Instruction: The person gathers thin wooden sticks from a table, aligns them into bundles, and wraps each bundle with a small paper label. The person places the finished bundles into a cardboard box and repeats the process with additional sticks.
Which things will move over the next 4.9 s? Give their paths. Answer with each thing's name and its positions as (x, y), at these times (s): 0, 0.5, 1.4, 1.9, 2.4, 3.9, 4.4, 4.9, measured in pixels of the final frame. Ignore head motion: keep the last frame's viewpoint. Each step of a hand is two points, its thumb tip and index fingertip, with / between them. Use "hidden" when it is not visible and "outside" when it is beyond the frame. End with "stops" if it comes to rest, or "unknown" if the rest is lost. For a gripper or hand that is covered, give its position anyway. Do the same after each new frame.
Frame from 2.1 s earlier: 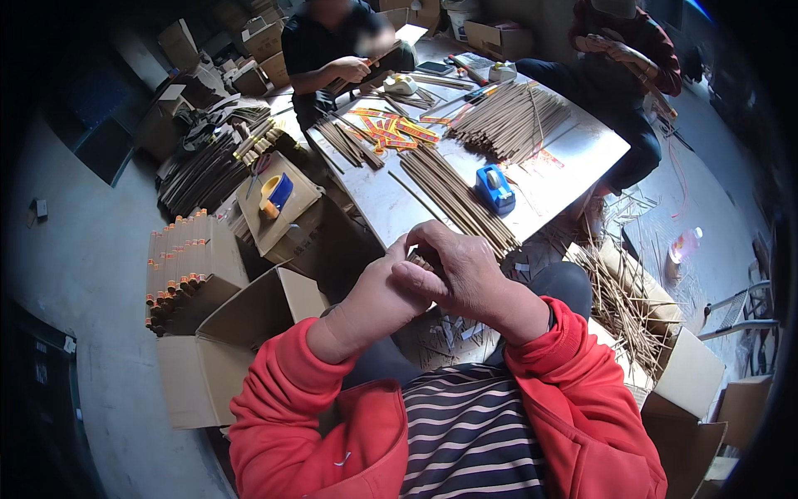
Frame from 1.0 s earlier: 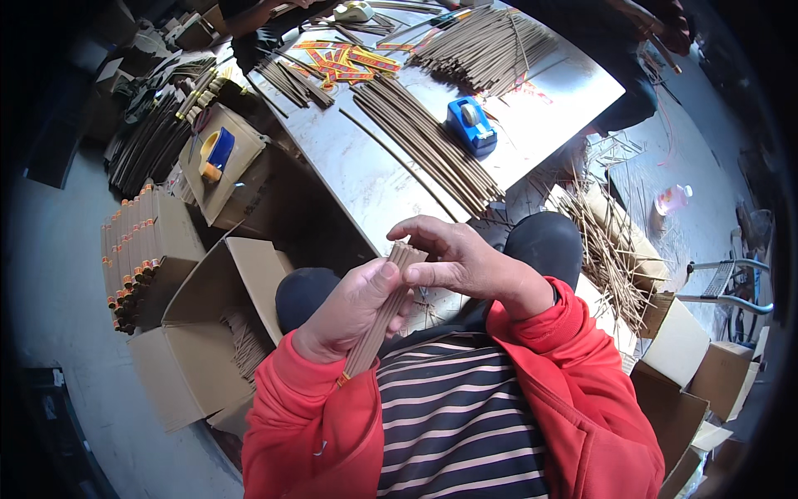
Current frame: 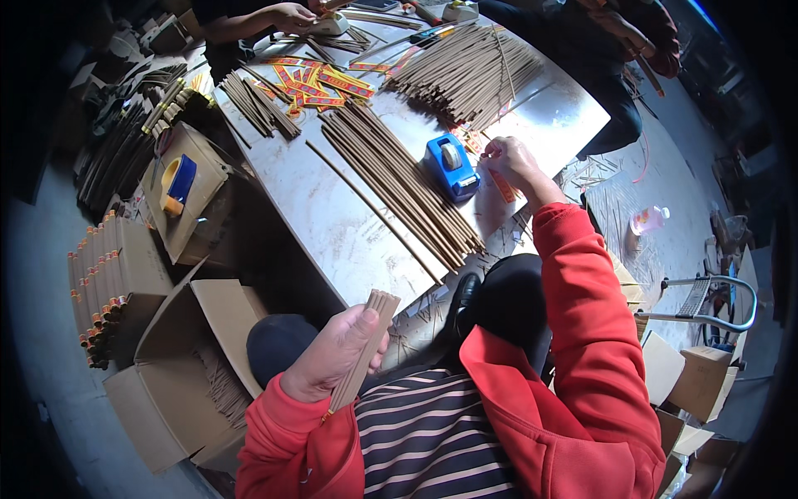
banded bundle of brown sticks: (360, 352) (360, 350) (350, 363) (348, 382) (346, 401) (368, 368) (397, 371) (396, 374)
red and yellow paper label: (485, 152) (491, 145) (448, 227) (392, 378) (381, 364) (383, 343) (413, 362) (409, 363)
left hand: (372, 307)/(390, 327) (369, 305)/(390, 326) (354, 320)/(383, 319) unknown
right hand: (486, 160)/(489, 154) (497, 146)/(500, 146) (456, 248)/(463, 242) (380, 365)/(363, 351) (389, 372)/(398, 374) (390, 354)/(408, 347) (418, 379)/(415, 365) (414, 377)/(413, 342)

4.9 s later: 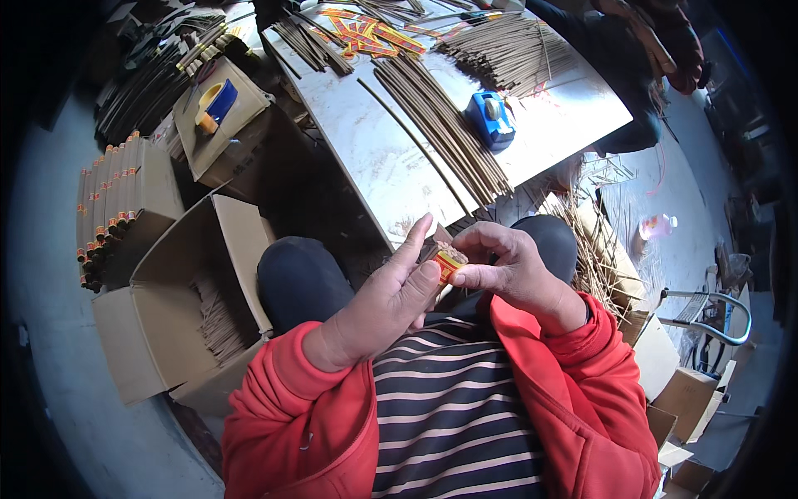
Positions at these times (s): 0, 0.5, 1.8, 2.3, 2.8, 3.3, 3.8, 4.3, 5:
banded bundle of brown sticks: (431, 274) (429, 270) (454, 295) (449, 300) (444, 298) (446, 300) (432, 316) (420, 318) (403, 321)
red and yellow paper label: (446, 263) (442, 257) (479, 293) (472, 299) (468, 294) (476, 296) (472, 299) (461, 291) (448, 283)
left hand: (435, 264)/(427, 224) (432, 257)/(416, 221) (475, 292)/(435, 229) (471, 297)/(439, 236) (464, 298)/(442, 237) (465, 290)/(443, 236) (444, 283)/(443, 238) (434, 254)/(453, 235) (423, 256)/(456, 279)
right hand: (451, 277)/(449, 248) (448, 261)/(457, 248) (477, 314)/(459, 283) (481, 312)/(462, 285) (474, 302)/(455, 280) (478, 298)/(458, 284) (474, 299)/(453, 281) (465, 299)/(449, 280) (450, 293)/(432, 279)

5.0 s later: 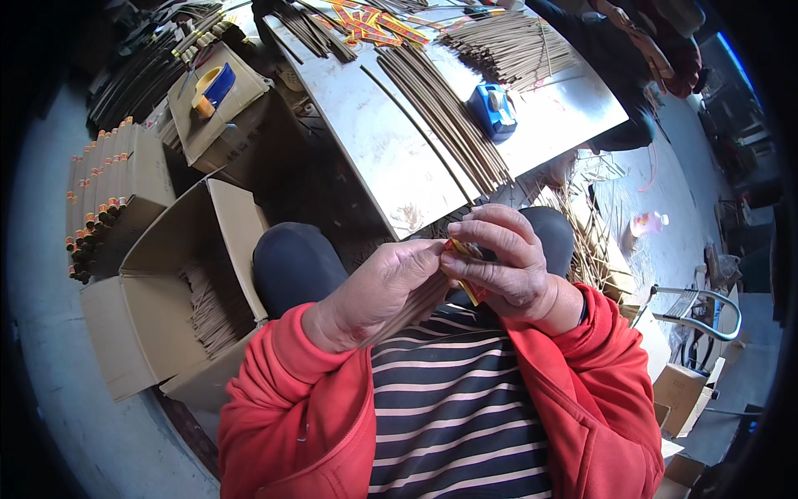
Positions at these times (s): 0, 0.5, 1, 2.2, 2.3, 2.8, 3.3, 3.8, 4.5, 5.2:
banded bundle of brown sticks: (415, 303) (405, 303) (392, 293) (411, 294) (416, 295) (421, 286) (410, 261) (408, 258) (407, 256) (389, 265)
red and yellow paper label: (461, 264) (454, 257) (438, 250) (439, 255) (446, 258) (447, 241) (435, 218) (434, 219) (430, 220) (416, 210)
small piece of clear tape: hidden hidden hidden hidden hidden hidden hidden (497, 126) (498, 128) (480, 187)
left hand: (438, 237)/(469, 261) (430, 240)/(462, 252) (422, 236)/(442, 244) (427, 238)/(451, 251) (432, 234)/(457, 251) (454, 240)/(455, 237) (438, 213)/(438, 223) (435, 214)/(437, 221) (430, 216)/(434, 223) (422, 212)/(422, 213)
right hand: (460, 276)/(446, 260) (452, 287)/(438, 271) (461, 307)/(461, 276) (446, 271)/(438, 222) (453, 274)/(439, 223) (455, 256)/(451, 224) (500, 126)/(499, 120) (497, 120)/(502, 124) (498, 127)/(498, 135) (489, 180)/(487, 182)

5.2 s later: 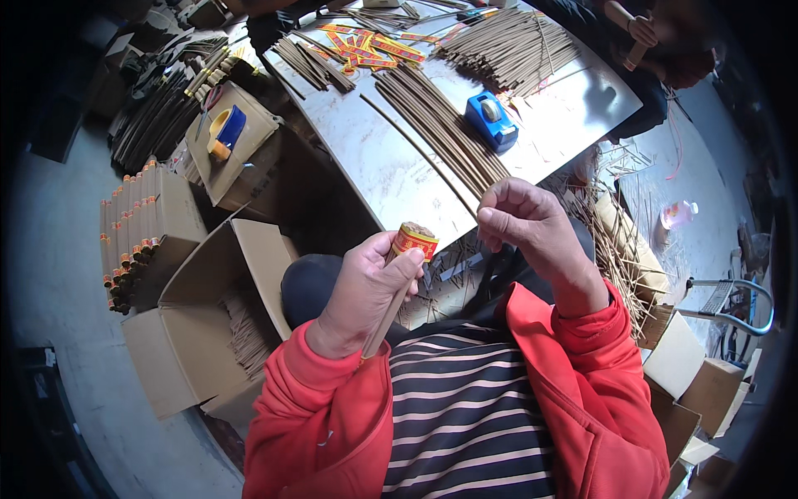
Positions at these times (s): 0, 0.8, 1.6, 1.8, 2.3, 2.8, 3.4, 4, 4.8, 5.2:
banded bundle of brown sticks: (391, 301) (390, 308) (393, 311) (394, 311) (342, 322) (310, 212) (540, 211) (592, 430) (570, 414) hidden
red and yellow paper label: (414, 246) (415, 250) (418, 262) (419, 264) (348, 227) (128, 70) outside (624, 398) (602, 374) hidden
small piece of clear tape: (476, 217) (427, 257) hidden hidden hidden hidden hidden hidden hidden hidden
left hand: (419, 248)/(423, 246) (423, 264)/(430, 246) (410, 275)/(432, 268) (405, 275)/(433, 272) (332, 239)/(379, 199) (99, 65)/(154, 42) outside (484, 120)/(488, 112) (420, 84)/(419, 79) (344, 135)/(338, 130)
right hand: (484, 209)/(483, 210) (433, 260)/(438, 258) (428, 275)/(432, 237) (431, 277)/(422, 248) (423, 269)/(400, 221) (397, 313)/(386, 271) (561, 294)/(569, 247) (574, 435)/(584, 436) (558, 425)/(565, 421) (561, 427)/(566, 425)

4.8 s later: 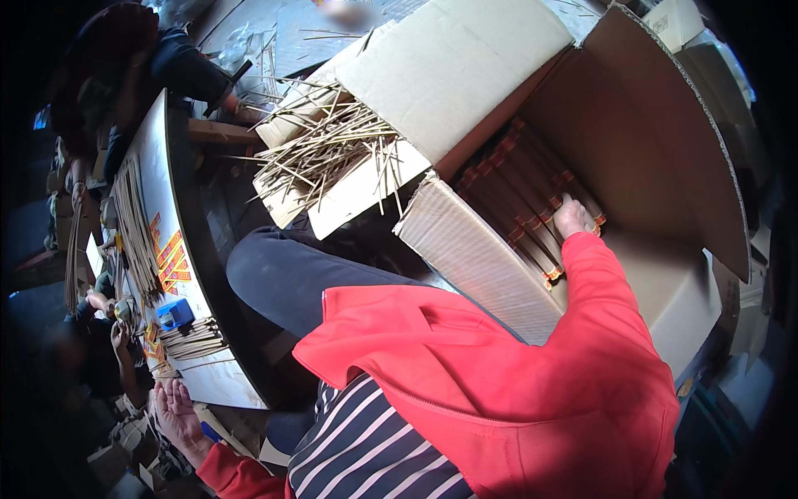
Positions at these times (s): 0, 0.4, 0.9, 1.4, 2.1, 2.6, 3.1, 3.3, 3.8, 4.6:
thick bunch of loose brown sticks: hidden hidden hidden hidden hidden hidden (372, 430) (370, 432) (353, 453) outside
left hand: (158, 392)/(157, 380) (193, 424)/(193, 420) (311, 482)/(311, 481) (375, 431)/(372, 430) (375, 437)/(357, 430) (375, 424)/(364, 422) (375, 428)/(365, 423) (373, 431)/(366, 425) (353, 449)/(344, 446) outside
right hand: (563, 211)/(564, 196) (574, 198)/(575, 187) (445, 103)/(442, 93) (164, 322)/(163, 306) (181, 295)/(175, 287) (193, 303)/(190, 295) (196, 290)/(194, 285) (197, 285)/(196, 280) (201, 280)/(201, 278) (213, 366)/(209, 377)

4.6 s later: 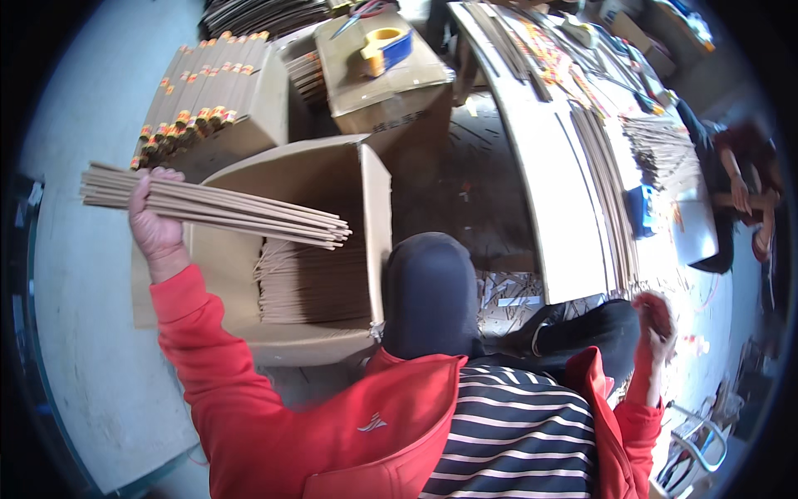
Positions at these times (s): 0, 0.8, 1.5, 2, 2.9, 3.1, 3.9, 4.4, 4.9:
thick bunch of loose brown sticks: (214, 207) (639, 131) (650, 151) (651, 158) (663, 179) (668, 179) (665, 183) (670, 104) (601, 47)
single thin brown stick: hidden hidden hidden hidden (738, 282) (735, 336) hidden hidden hidden
short broken stick: hidden hidden hidden hidden hidden hidden hidden (553, 216) (521, 207)
left hand: (147, 182)/(148, 173) (685, 113)/(679, 108) (683, 183)/(676, 111) (707, 152)/(693, 79) (698, 141)/(692, 99) (704, 142)/(699, 103) (702, 130)/(698, 123) unknown
right hand: (642, 305)/(641, 296) (595, 229)/(594, 183) (607, 191)/(624, 151) (605, 195)/(622, 146) (761, 279)/(773, 281) (754, 316)/(761, 312) (588, 249)/(589, 234) (556, 241)/(568, 211) (538, 224)/(542, 217)

